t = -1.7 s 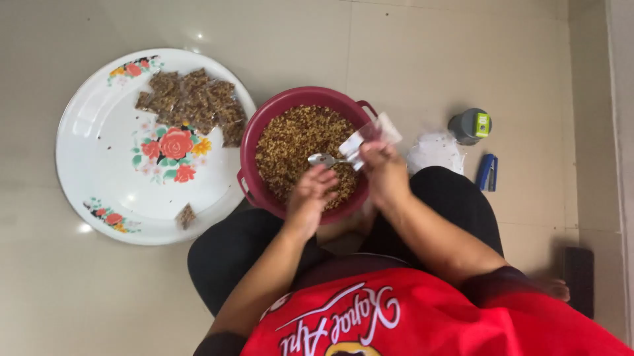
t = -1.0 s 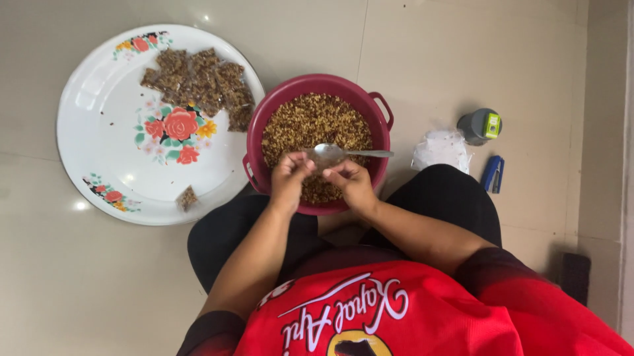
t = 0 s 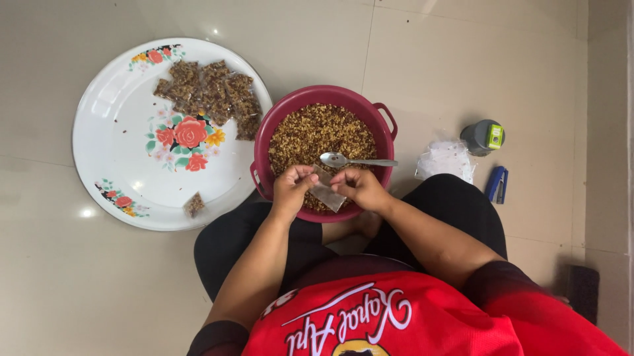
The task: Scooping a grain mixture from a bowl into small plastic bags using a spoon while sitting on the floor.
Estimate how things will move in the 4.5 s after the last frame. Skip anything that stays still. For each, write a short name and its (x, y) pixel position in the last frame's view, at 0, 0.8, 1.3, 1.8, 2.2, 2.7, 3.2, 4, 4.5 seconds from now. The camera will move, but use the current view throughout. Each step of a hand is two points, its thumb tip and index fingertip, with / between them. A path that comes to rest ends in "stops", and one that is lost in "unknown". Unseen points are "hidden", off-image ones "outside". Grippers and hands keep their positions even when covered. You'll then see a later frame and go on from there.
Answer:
metal spoon: (357, 161) (357, 161) (357, 161) (357, 161) (357, 161) (357, 161) (356, 161) (360, 158) (373, 147)
small clear plastic bag: (326, 191) (329, 186) (318, 185) (317, 202) (326, 196) (319, 188) (299, 172) (304, 175) (310, 176)
left hand: (317, 175)/(312, 170) (325, 178)/(327, 184) (327, 176)/(331, 187) (325, 173)/(335, 180) (332, 203)/(332, 181) (324, 195)/(322, 175) (315, 173)/(300, 161) (321, 180)/(309, 164) (323, 184)/(313, 164)
right hand: (330, 189)/(330, 183) (325, 185)/(325, 178) (330, 185)/(336, 183) (331, 193)/(332, 193) (324, 221)/(323, 201) (321, 202)/(322, 191) (374, 171)/(378, 161) (363, 148)/(361, 152) (396, 133)/(397, 130)

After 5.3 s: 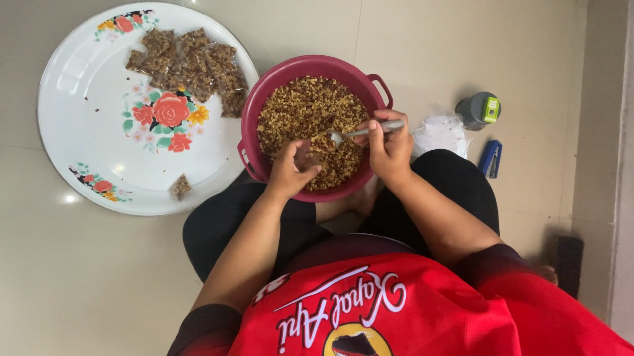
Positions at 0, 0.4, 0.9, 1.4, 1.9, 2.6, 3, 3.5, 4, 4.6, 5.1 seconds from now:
metal spoon: (357, 133) (351, 136) (355, 121) (341, 127) (353, 130) (378, 110) (371, 113) (349, 128) (358, 124) (347, 133) (375, 107)
small clear plastic bag: (306, 154) (306, 154) (308, 148) (297, 139) (303, 144) (316, 152) stops
left hand: (320, 167)/(303, 143) (323, 168)/(309, 145) (315, 163)/(309, 145) (299, 151)/(293, 133) (307, 161)/(300, 138) (321, 172)/(316, 150) (320, 172)/(317, 150) (321, 170)/(312, 150) (322, 166)/(317, 154) (322, 163)/(318, 147) (320, 167)/(313, 147)
right hand: (375, 123)/(379, 116) (365, 130)/(370, 123) (382, 122)/(377, 113) (363, 115)/(357, 118) (370, 114)/(367, 115) (406, 97)/(414, 87) (397, 103)/(404, 91) (373, 121)/(377, 108) (376, 111)/(373, 113) (363, 114)/(361, 116) (407, 93)/(404, 92)

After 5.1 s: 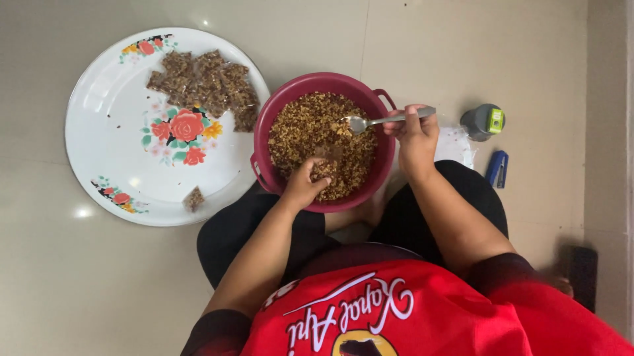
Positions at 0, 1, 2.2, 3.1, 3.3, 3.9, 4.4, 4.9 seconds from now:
metal spoon: (382, 121) (366, 151) (348, 140) stops
small clear plastic bag: (325, 166) (316, 161) (327, 185) stops
left hand: (330, 179)/(324, 159) (323, 168)/(316, 158) (323, 173)/(323, 178) (325, 170)/(325, 174) (326, 172)/(325, 171) (329, 174)/(326, 168) (327, 170)/(329, 168) (333, 178)/(335, 167)
right hand: (413, 108)/(410, 106) (401, 139)/(406, 124) (331, 170)/(330, 173) (333, 173)/(331, 176) (330, 170)/(330, 173) (333, 171)/(331, 170) (328, 170)/(329, 169) (320, 188)/(320, 184)

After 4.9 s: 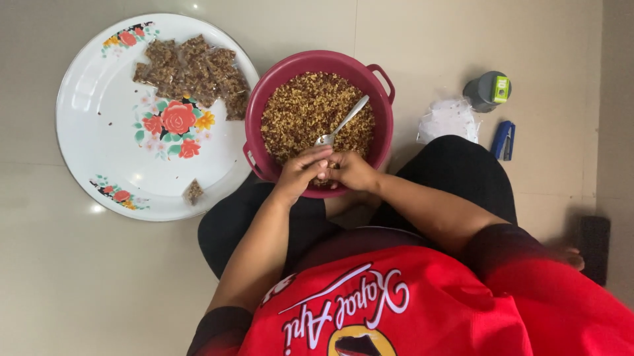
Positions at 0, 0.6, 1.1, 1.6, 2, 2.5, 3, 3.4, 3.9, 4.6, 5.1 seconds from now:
left hand: (328, 163)/(331, 151) (313, 150)/(320, 145) (331, 171)/(329, 160) (337, 172)/(335, 159) (339, 176)/(336, 163) (342, 178)/(334, 177) (342, 175)/(332, 172) (340, 170)/(336, 172) (340, 172)/(334, 164) (339, 166)/(337, 160) (326, 157)/(326, 147)
right hand: (317, 174)/(316, 170) (318, 168)/(328, 146) (324, 150)/(316, 151) (327, 141)/(319, 144) (322, 153)/(315, 153) (323, 151)/(318, 152) (323, 153)/(318, 154) (321, 154)/(316, 155) (323, 150)/(318, 151) (324, 160)/(316, 150) (328, 158)/(332, 151)

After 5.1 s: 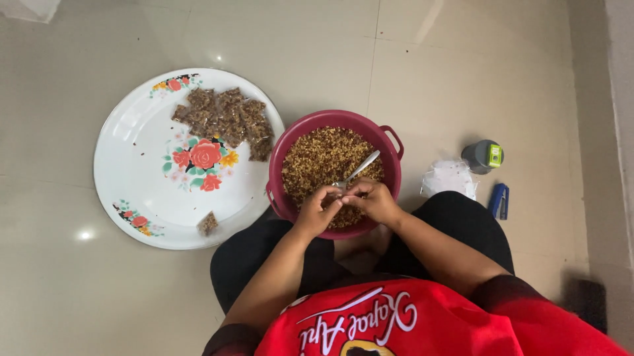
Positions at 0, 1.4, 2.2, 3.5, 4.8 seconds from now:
small clear plastic bag: (343, 205) (330, 204) (184, 228) (190, 224) (189, 221)
left hand: (341, 200)/(341, 191) (314, 197)/(318, 195) (188, 233)/(174, 225) (228, 231)/(239, 217) (231, 222)/(233, 215)
right hand: (342, 201)/(346, 196) (340, 211)/(336, 204) (355, 203)/(354, 195) (384, 195)/(386, 189) (483, 179)/(487, 178)

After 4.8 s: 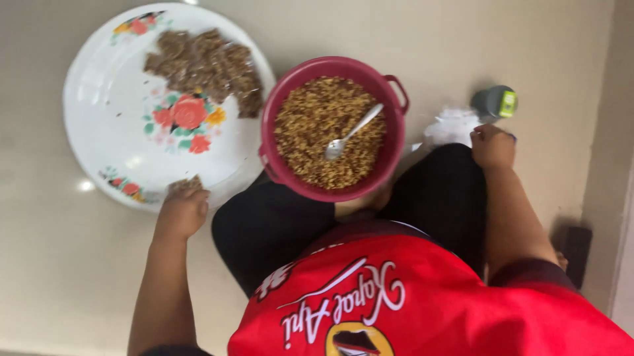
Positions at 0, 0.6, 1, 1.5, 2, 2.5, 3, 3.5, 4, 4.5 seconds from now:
small clear plastic bag: hidden hidden (445, 112) (471, 108) (358, 155) (332, 189) (332, 202) (340, 208) (318, 217) (309, 216)
left hand: (209, 200)/(211, 191) (253, 194)/(253, 187) (250, 193)/(252, 185) (255, 195)/(255, 189) (330, 183)/(320, 147) (329, 202)/(320, 181) (324, 184)/(325, 175) (325, 189)/(324, 186) (320, 182)/(322, 192) (333, 181)/(331, 193)
right hand: (473, 132)/(477, 130) (438, 124)/(454, 109) (465, 123)/(461, 114) (480, 114)/(487, 109) (371, 146)/(371, 130) (338, 182)/(337, 180) (345, 169)/(335, 175) (332, 187)/(331, 183) (334, 199)/(331, 196) (345, 207)/(322, 201)

